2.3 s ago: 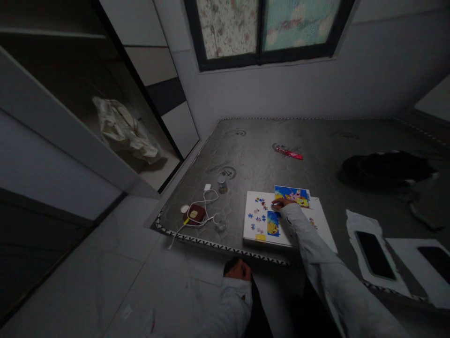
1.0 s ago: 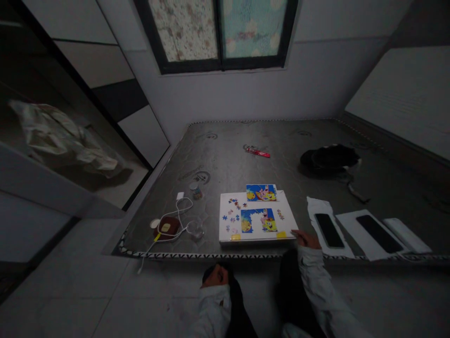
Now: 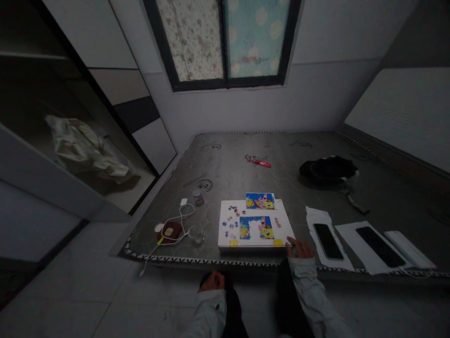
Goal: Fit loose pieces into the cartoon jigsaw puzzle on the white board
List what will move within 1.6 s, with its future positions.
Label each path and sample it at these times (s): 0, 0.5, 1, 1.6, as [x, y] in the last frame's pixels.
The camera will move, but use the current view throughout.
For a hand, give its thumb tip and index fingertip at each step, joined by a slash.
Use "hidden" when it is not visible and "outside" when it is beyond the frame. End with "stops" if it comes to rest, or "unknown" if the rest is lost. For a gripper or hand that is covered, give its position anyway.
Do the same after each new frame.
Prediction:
right hand: [288, 243]/[287, 239] [281, 228]/[283, 223] stops

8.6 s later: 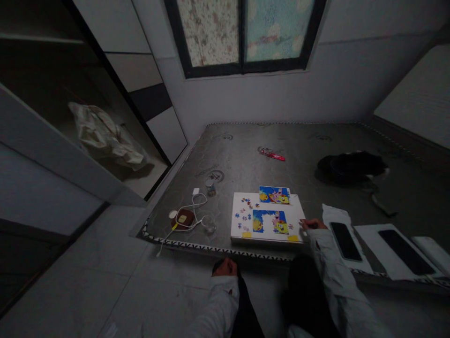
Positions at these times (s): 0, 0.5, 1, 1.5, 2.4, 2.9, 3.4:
small pinkish jigsaw piece: [301, 223] [295, 224] [297, 220] [291, 216] [292, 225] stops
right hand: [299, 219]/[307, 225] [294, 218]/[301, 223] [294, 219]/[297, 219] [292, 221]/[291, 216] [291, 224]/[293, 226] [299, 225]/[299, 223] [295, 222]/[296, 223]

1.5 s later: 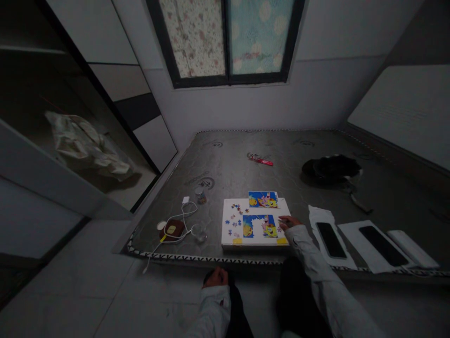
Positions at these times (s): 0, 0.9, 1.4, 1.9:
small pinkish jigsaw piece: [280, 220] [282, 228] stops
right hand: [281, 224]/[280, 219] [280, 228]/[282, 229] [288, 227]/[288, 226] [285, 226]/[285, 226]

